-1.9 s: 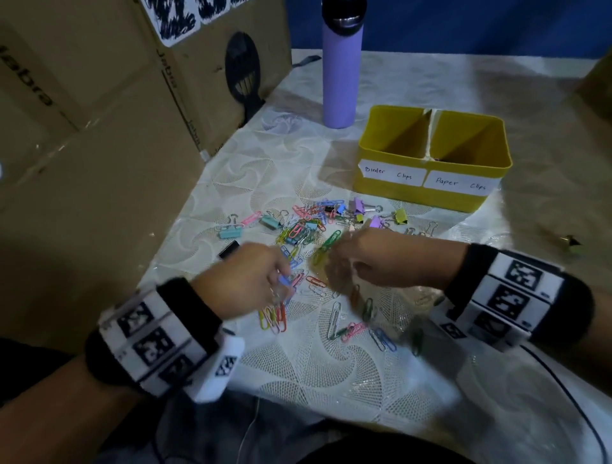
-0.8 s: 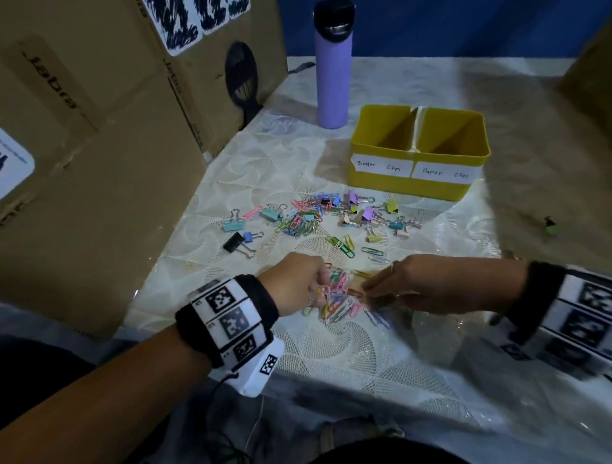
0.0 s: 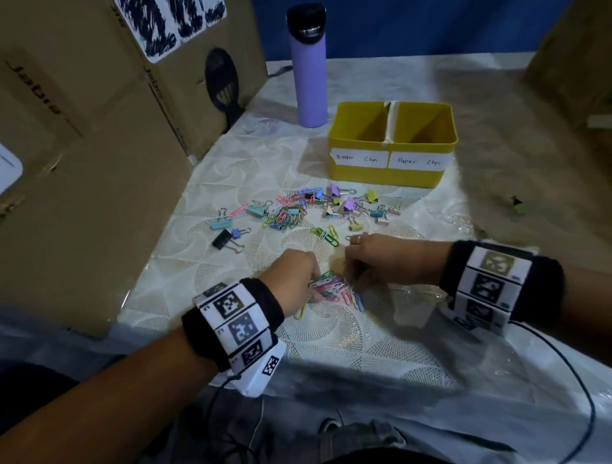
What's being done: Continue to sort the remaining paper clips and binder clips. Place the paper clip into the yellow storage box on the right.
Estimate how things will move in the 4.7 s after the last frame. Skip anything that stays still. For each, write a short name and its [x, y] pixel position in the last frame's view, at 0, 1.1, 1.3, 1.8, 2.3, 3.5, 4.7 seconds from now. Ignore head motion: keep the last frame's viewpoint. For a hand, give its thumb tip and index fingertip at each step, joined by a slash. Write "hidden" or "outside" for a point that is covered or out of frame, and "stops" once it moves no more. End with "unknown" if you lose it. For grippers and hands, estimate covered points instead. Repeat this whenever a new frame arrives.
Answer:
bunch of colored paper clips: [333, 289] [402, 136] [405, 142] stops
bunch of colored paper clips: hidden [332, 288] [332, 288] [345, 294] [335, 289] [336, 292] [401, 135]
left hand: [318, 295]/[316, 272] [417, 119]/[417, 104] [356, 182]/[361, 180] [336, 293]/[351, 268] [288, 271]/[289, 253] [332, 294]/[330, 273] [417, 112]/[404, 112]
right hand: [358, 276]/[349, 267] [432, 113]/[434, 119] [404, 158]/[402, 165] [395, 278]/[361, 272] [376, 277]/[370, 267] [351, 279]/[344, 271] [446, 111]/[436, 107]

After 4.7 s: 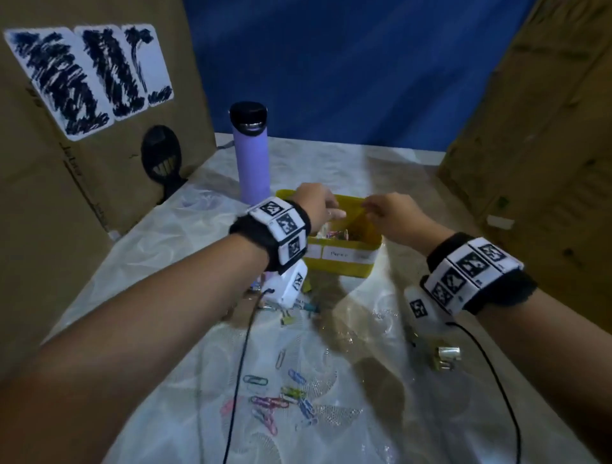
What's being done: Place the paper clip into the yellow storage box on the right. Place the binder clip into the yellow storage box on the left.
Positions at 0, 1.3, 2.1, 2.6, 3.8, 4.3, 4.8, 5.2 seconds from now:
bunch of colored paper clips: [211, 309] [211, 309] [211, 309] [217, 303] [214, 308] [215, 307] [215, 318] [215, 329]
left hand: [344, 213]/[334, 209] [166, 294]/[172, 274] [173, 299]/[191, 302] [201, 320]/[206, 313] [175, 298]/[212, 269] [176, 307]/[215, 270] [177, 310]/[209, 278] [207, 347]/[211, 307]
right hand: [371, 213]/[363, 207] [223, 293]/[217, 292] [240, 261]/[245, 253] [244, 281]/[245, 279] [239, 271]/[226, 273] [247, 287]/[244, 291] [257, 279]/[254, 279] [254, 310]/[238, 304]

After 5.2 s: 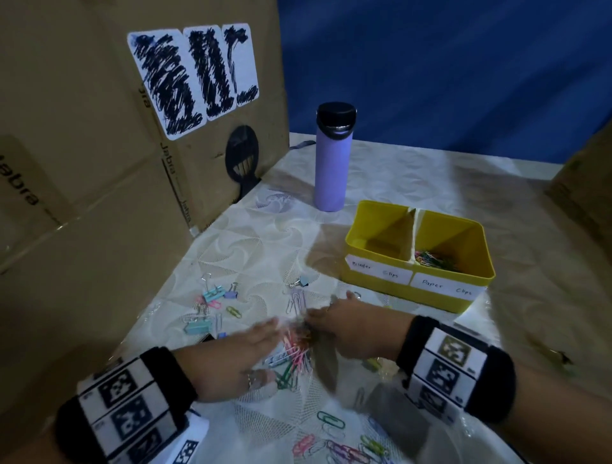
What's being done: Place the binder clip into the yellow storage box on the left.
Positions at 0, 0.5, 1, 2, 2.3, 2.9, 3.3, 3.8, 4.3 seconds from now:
bunch of colored paper clips: [292, 354] [289, 369] [289, 369] [289, 369] [289, 369] [289, 369] [289, 369] [289, 369] [294, 401]
large black binder clip: hidden [199, 343] [209, 325] [272, 319] [263, 281] stops
teal binder clip: [197, 326] hidden hidden hidden hidden [191, 320] [174, 332] stops
teal binder clip: [213, 295] [213, 295] [213, 295] [213, 295] [213, 295] [225, 292] [230, 291] stops
left hand: [286, 377]/[285, 324] [201, 358]/[205, 315] [198, 323]/[205, 301] [189, 329]/[213, 299] [195, 336]/[221, 303] [198, 332]/[196, 304] [182, 344]/[177, 315] [218, 351]/[245, 332] [236, 339]/[267, 323]
right hand: [330, 334]/[311, 322] [253, 333]/[255, 334] [306, 341]/[304, 346] [254, 333]/[274, 320] [264, 279]/[255, 270] [239, 324]/[238, 331] [250, 327]/[244, 320] [310, 324]/[291, 319] [333, 370]/[303, 351]

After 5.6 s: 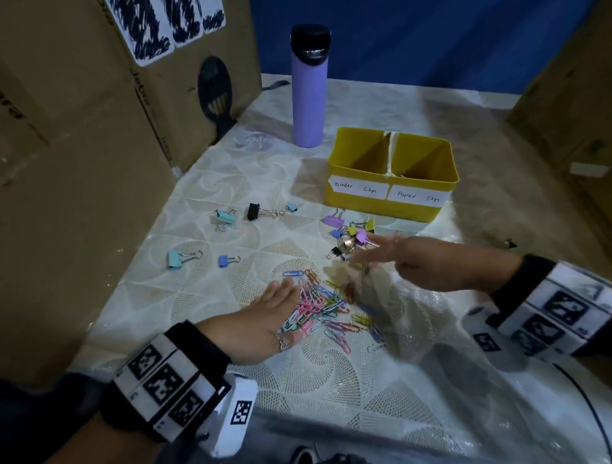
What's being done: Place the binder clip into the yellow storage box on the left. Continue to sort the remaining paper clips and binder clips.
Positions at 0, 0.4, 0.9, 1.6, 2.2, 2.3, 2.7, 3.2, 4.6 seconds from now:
bunch of colored paper clips: [316, 306] [330, 311] [330, 311] [330, 311] [337, 319] [332, 316] [318, 260] [433, 142] hidden
left hand: [303, 335]/[301, 284] [323, 260]/[355, 240] [306, 269]/[322, 236] [308, 285]/[327, 257] [341, 355]/[320, 291] [330, 335]/[317, 291] [328, 267]/[322, 260] [430, 142]/[413, 149] [298, 250]/[316, 231]
right hand: [407, 261]/[347, 254] [382, 256]/[352, 245] [417, 304]/[373, 279] [388, 285]/[352, 276] [354, 337]/[334, 278] [353, 319]/[338, 284] [383, 314]/[367, 304] [443, 148]/[443, 153] [402, 264]/[371, 259]

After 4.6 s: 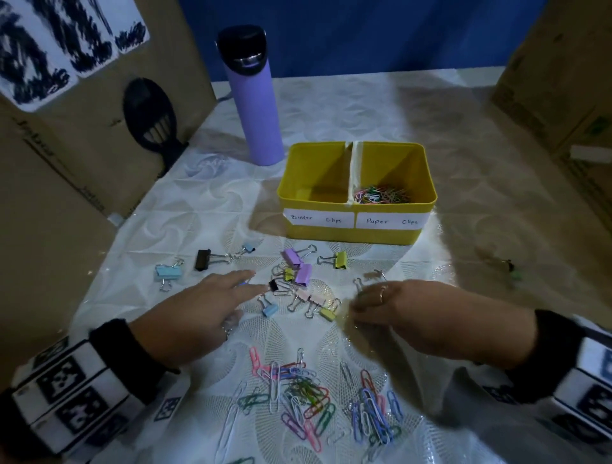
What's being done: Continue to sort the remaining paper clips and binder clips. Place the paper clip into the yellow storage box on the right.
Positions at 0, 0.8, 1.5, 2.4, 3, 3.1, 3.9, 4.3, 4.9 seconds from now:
bunch of colored paper clips: [296, 397] [296, 397] [296, 397] [307, 407] [324, 393] [320, 381] [388, 182] hidden hidden
left hand: [249, 313]/[273, 279] [263, 440]/[252, 417] [227, 349]/[246, 307] outside/[300, 378] [299, 400]/[304, 380] [304, 392]/[305, 378] [395, 158]/[377, 160] [317, 391]/[278, 383] [304, 411]/[306, 397]
right hand: [378, 314]/[342, 310] [307, 323]/[303, 315] [301, 323]/[269, 321] [331, 458]/[303, 361] [357, 368]/[350, 356] [364, 359]/[360, 351] [429, 164]/[412, 160] [387, 393]/[368, 363] [352, 404]/[344, 394]

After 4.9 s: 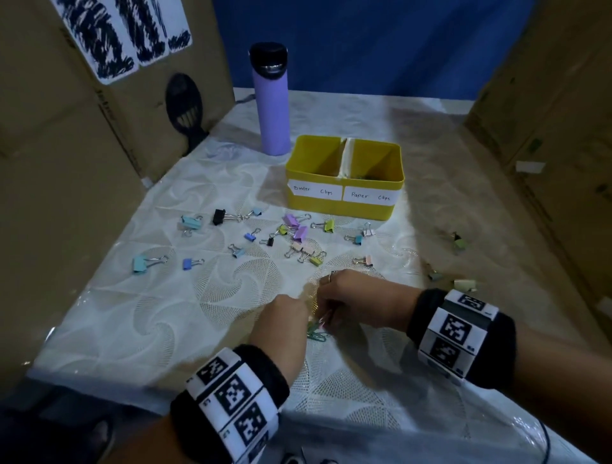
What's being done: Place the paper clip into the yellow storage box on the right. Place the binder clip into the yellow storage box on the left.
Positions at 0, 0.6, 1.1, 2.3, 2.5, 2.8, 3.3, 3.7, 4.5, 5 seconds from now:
bunch of colored paper clips: [315, 323] [277, 291] [363, 162] hidden hidden hidden hidden hidden hidden hidden
small bunch of paper clips: hidden [309, 330] [309, 330] [288, 336] [288, 336] [284, 332] [288, 292] [269, 281] [244, 270] [230, 264]
left hand: [292, 321]/[294, 318] [288, 294]/[289, 291] [370, 150]/[361, 144] [287, 328]/[287, 323] [284, 325]/[279, 325] [276, 317]/[278, 317] [280, 296]/[300, 293] [269, 279]/[282, 276] [300, 329]/[293, 320] [248, 266]/[257, 272]
right hand: [328, 319]/[323, 313] [343, 295]/[331, 298] [379, 162]/[382, 168] [357, 307]/[342, 314] [358, 309]/[340, 315] [392, 317]/[381, 313] [343, 315]/[337, 311] [343, 322]/[336, 322] [330, 320]/[331, 315] [322, 336]/[318, 332]

